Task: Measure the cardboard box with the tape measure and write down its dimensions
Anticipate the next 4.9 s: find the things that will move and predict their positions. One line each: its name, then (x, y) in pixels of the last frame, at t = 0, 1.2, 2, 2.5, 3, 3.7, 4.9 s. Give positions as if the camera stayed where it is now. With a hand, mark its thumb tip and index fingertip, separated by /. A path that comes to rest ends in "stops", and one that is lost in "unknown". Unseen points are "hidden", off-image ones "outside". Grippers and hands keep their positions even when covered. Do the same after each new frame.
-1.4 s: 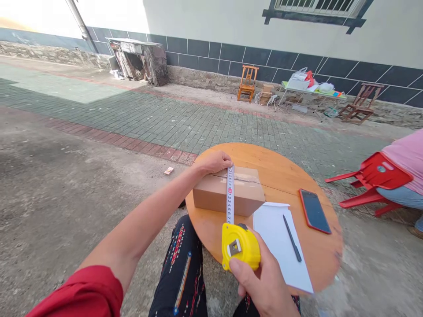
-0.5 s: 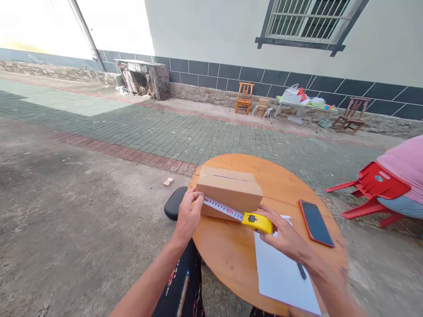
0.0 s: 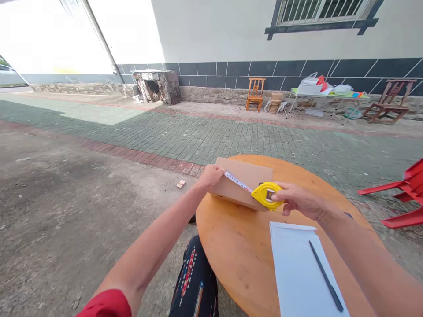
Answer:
brown cardboard box: (243, 183) hidden (236, 207) (234, 199) stops
yellow tape measure: (268, 195) (241, 242) (242, 247) (261, 233) (241, 200) (241, 191) (241, 191)
black pen: (326, 276) (326, 276) (326, 276) hidden hidden (329, 277) outside
right hand: (276, 198)/(262, 193) (232, 248)/(244, 253) (234, 253)/(246, 255) (262, 250)/(260, 228) (257, 214)/(247, 192) (318, 246)/(310, 248) (406, 305)/(388, 291)

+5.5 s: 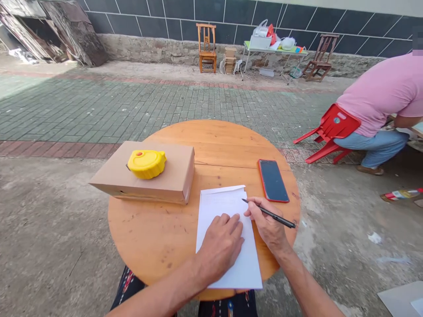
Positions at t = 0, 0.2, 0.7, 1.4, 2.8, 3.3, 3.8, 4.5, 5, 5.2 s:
black pen: (269, 213) (268, 208) (264, 209) (262, 208) (266, 207) (264, 207) (263, 207) (263, 208) (269, 208) (268, 206)

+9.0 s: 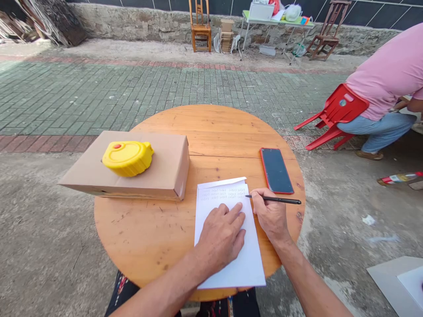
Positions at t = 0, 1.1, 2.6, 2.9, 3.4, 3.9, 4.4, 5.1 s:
black pen: (274, 199) (273, 199) (270, 197) (272, 202) (259, 217) (253, 216) (254, 218) (256, 251)
left hand: (242, 230)/(244, 220) (242, 230)/(244, 220) (211, 283)/(223, 255) (214, 270)/(220, 245) (218, 266)/(221, 240) (220, 269)/(220, 240) (222, 270)/(220, 238) (226, 280)/(216, 237)
right hand: (255, 192)/(251, 198) (254, 193)/(251, 199) (262, 189)/(255, 182) (265, 192)/(258, 181) (263, 209)/(249, 200) (268, 210)/(255, 199) (257, 211)/(255, 203) (210, 199)/(211, 184)

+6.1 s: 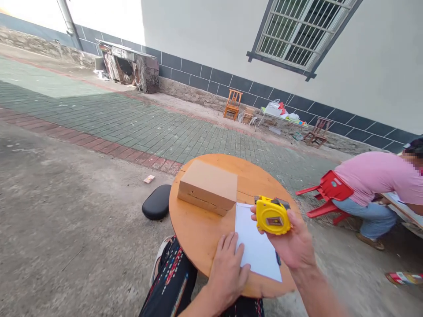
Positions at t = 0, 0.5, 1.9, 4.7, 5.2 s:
brown cardboard box: (208, 187) (208, 187) (208, 187) (211, 178) (209, 173)
yellow tape measure: (273, 217) (297, 297) (269, 294) hidden hidden
left hand: (250, 267)/(246, 248) (242, 265)/(244, 250) (238, 263)/(246, 257) (230, 170)/(225, 169) (232, 161)/(223, 161)
right hand: (285, 208)/(263, 206) (313, 293)/(294, 280) (284, 290)/(265, 276) unknown

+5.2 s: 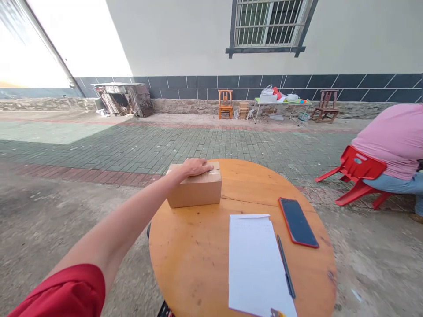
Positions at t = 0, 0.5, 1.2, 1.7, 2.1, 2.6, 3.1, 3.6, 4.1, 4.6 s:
brown cardboard box: (194, 186) (185, 207) (186, 205) (186, 205) (186, 205) (187, 204) (189, 202) (188, 205) (191, 226) (193, 225)
yellow tape measure: hidden (244, 265) (169, 182) (184, 172) (215, 164) (226, 176) (225, 170) (227, 181) (233, 195) (235, 196)
left hand: (213, 168)/(205, 170) (182, 170)/(187, 179) (145, 184)/(154, 194) (135, 188)/(135, 194) (142, 195)/(142, 202) (151, 193)/(146, 202) (158, 185)/(159, 189) (159, 184)/(155, 190) (153, 197)/(153, 200) (152, 200)/(147, 205)

